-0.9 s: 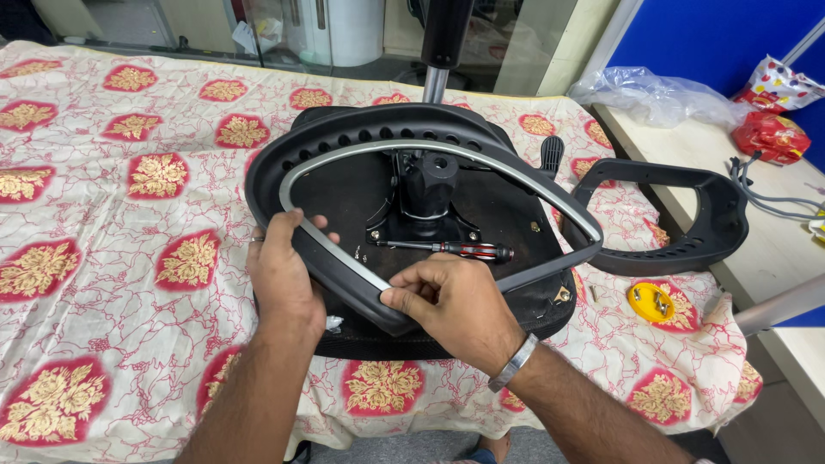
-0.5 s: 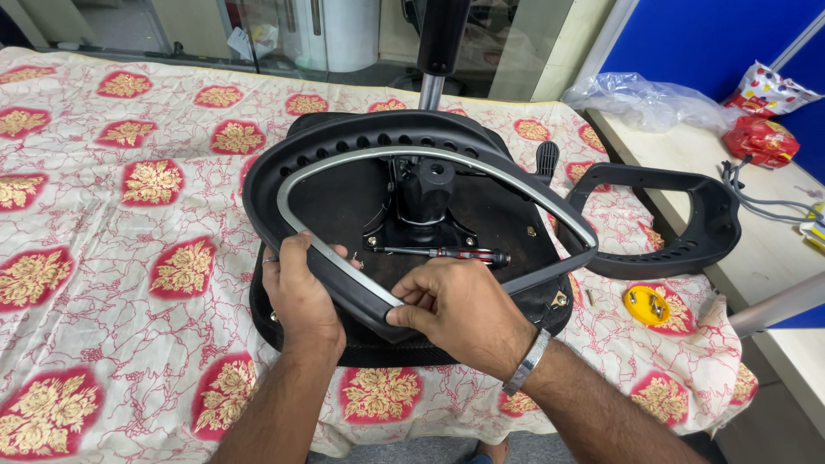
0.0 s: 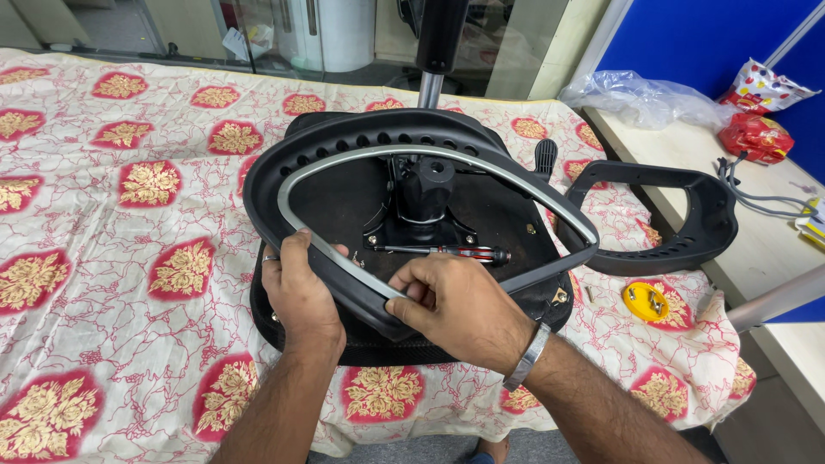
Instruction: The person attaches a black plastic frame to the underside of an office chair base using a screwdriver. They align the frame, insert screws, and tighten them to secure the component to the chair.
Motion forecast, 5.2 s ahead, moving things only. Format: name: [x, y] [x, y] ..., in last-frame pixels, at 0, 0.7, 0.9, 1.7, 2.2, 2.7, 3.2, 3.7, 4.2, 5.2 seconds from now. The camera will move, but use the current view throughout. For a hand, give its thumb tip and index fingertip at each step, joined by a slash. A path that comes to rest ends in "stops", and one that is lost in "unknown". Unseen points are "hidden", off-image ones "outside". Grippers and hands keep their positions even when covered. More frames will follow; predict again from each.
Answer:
black plastic armrest frame: [384, 126] [381, 127] [391, 127] [385, 125] [359, 122] [355, 124] [369, 119] [388, 117] [387, 115] [407, 130]
curved silver trim strip: [400, 150] [397, 149] [405, 149] [394, 148] [371, 146] [364, 146] [383, 137] [403, 133] [403, 127] [632, 126]
left hand: [299, 231]/[308, 231] [294, 222]/[276, 216] [306, 217]/[283, 208] [319, 200]/[301, 209] [320, 201]/[306, 209] [319, 202]/[305, 212] [306, 204]/[299, 216] [290, 209]/[289, 220] [291, 205]/[289, 216] [295, 218]/[293, 209]
right hand: [391, 310]/[397, 297] [412, 274]/[407, 291] [398, 286]/[397, 295] [405, 190]/[417, 159] [376, 160]/[382, 142] [371, 154]/[365, 137] [395, 157]/[398, 132] [503, 173]/[529, 157] [525, 180]/[547, 171] [650, 251]/[646, 257]

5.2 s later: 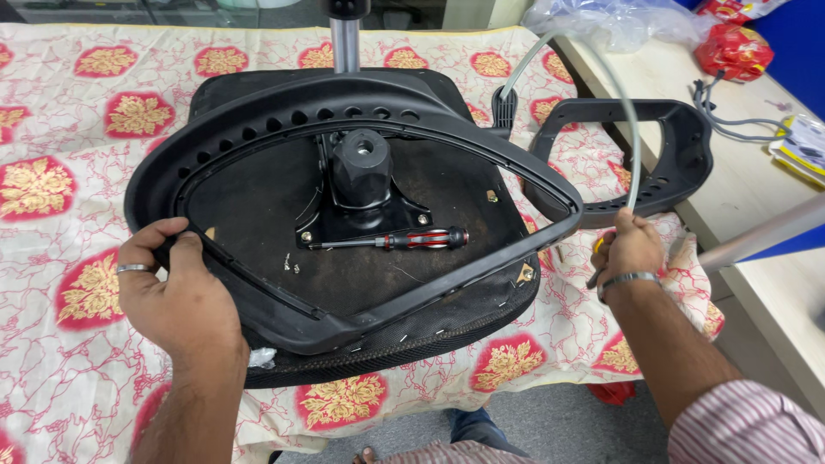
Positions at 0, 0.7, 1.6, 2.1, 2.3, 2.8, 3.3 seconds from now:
black plastic armrest frame: [322, 103] [319, 102] [240, 76] [37, 65] outside [70, 234] [100, 280]
curved silver trim strip: [603, 64] [530, 206] hidden hidden hidden hidden hidden
left hand: [191, 237]/[184, 228] [184, 237]/[176, 228] [86, 208]/[50, 179] [306, 159]/[322, 173] [252, 184]/[245, 175] [77, 349]/[38, 331] [101, 353]/[33, 316]
right hand: [624, 209]/[620, 216] [543, 208]/[542, 207] [516, 188]/[490, 207] [350, 231]/[344, 207] [268, 255]/[275, 229] [373, 239]/[382, 229] [407, 260]/[417, 234]

